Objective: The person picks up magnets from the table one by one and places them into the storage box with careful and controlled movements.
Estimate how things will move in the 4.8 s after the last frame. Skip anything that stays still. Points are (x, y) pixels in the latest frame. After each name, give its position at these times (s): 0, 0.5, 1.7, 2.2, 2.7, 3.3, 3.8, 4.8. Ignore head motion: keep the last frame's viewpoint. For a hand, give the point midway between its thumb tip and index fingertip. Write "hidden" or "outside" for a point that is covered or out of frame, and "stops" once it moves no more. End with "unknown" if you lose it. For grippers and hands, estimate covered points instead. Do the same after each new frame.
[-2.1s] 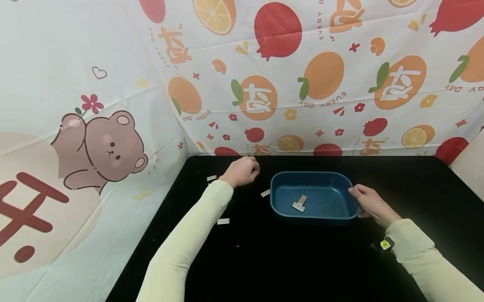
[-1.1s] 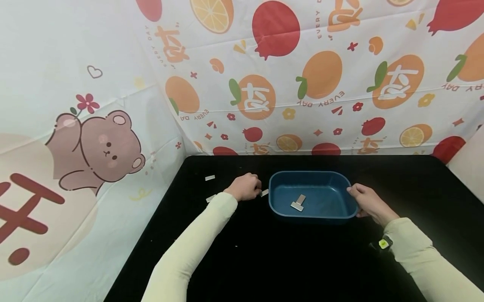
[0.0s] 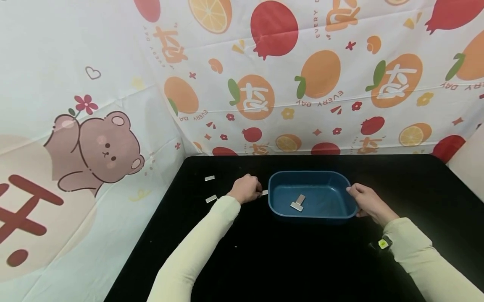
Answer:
small silver rectangular magnet: (265, 192) (264, 192) (256, 180) (259, 176) (263, 175) (277, 179) (286, 181) (299, 187)
left hand: (248, 194) (248, 194) (241, 184) (243, 180) (247, 178) (261, 181) (272, 181) (287, 185)

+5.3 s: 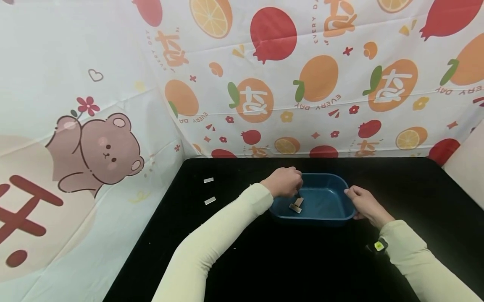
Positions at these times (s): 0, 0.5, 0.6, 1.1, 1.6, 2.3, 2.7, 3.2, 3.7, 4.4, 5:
left hand: (285, 193) (285, 197) (284, 198) (283, 201) (282, 208) (277, 194) (273, 191) (262, 180) (235, 176) (197, 176) (188, 179)

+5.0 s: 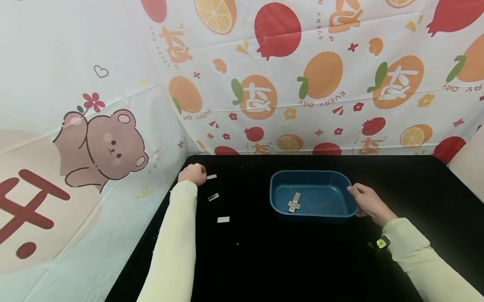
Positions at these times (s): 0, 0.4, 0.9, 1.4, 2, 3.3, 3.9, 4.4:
small silver rectangular magnet: (212, 177) (212, 177) (212, 176) (212, 176) (211, 175) (210, 174) (210, 166) (222, 160)
left hand: (191, 176) (194, 174) (193, 175) (196, 176) (194, 180) (194, 180) (194, 171) (206, 164)

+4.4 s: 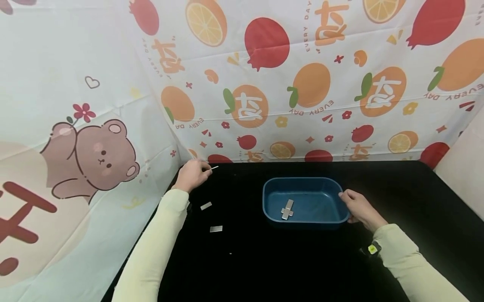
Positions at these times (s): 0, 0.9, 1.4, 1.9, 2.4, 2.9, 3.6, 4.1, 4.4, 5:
small silver rectangular magnet: (214, 168) (244, 169) (255, 172) (264, 177) (260, 172) (270, 181) (280, 191) (283, 193) (285, 194) (289, 199)
left hand: (199, 172) (228, 172) (239, 176) (247, 179) (243, 174) (254, 182) (266, 190) (268, 192) (271, 192) (276, 195)

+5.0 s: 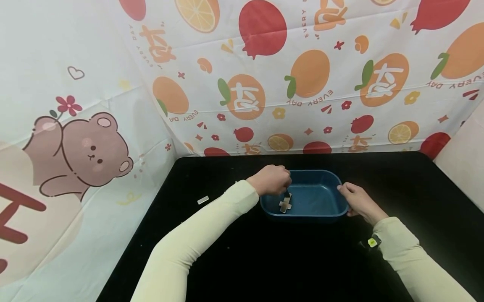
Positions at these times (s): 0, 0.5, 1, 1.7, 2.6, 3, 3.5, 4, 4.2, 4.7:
left hand: (274, 190) (275, 193) (275, 195) (273, 190) (256, 183) (242, 184) (228, 186) (208, 191) (199, 193) (194, 202)

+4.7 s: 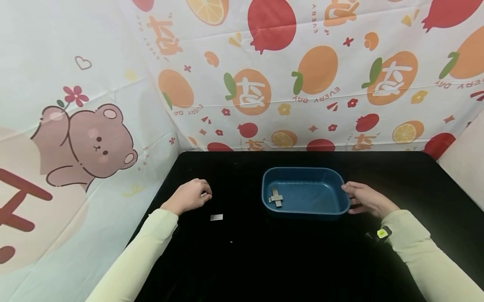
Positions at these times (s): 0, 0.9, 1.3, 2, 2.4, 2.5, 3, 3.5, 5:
small silver rectangular magnet: (216, 217) (216, 217) (216, 217) (216, 218) (216, 217) (216, 217) (216, 211) (221, 205) (239, 189)
left hand: (197, 196) (199, 220) (199, 220) (199, 221) (198, 224) (199, 224) (200, 217) (205, 211) (221, 193)

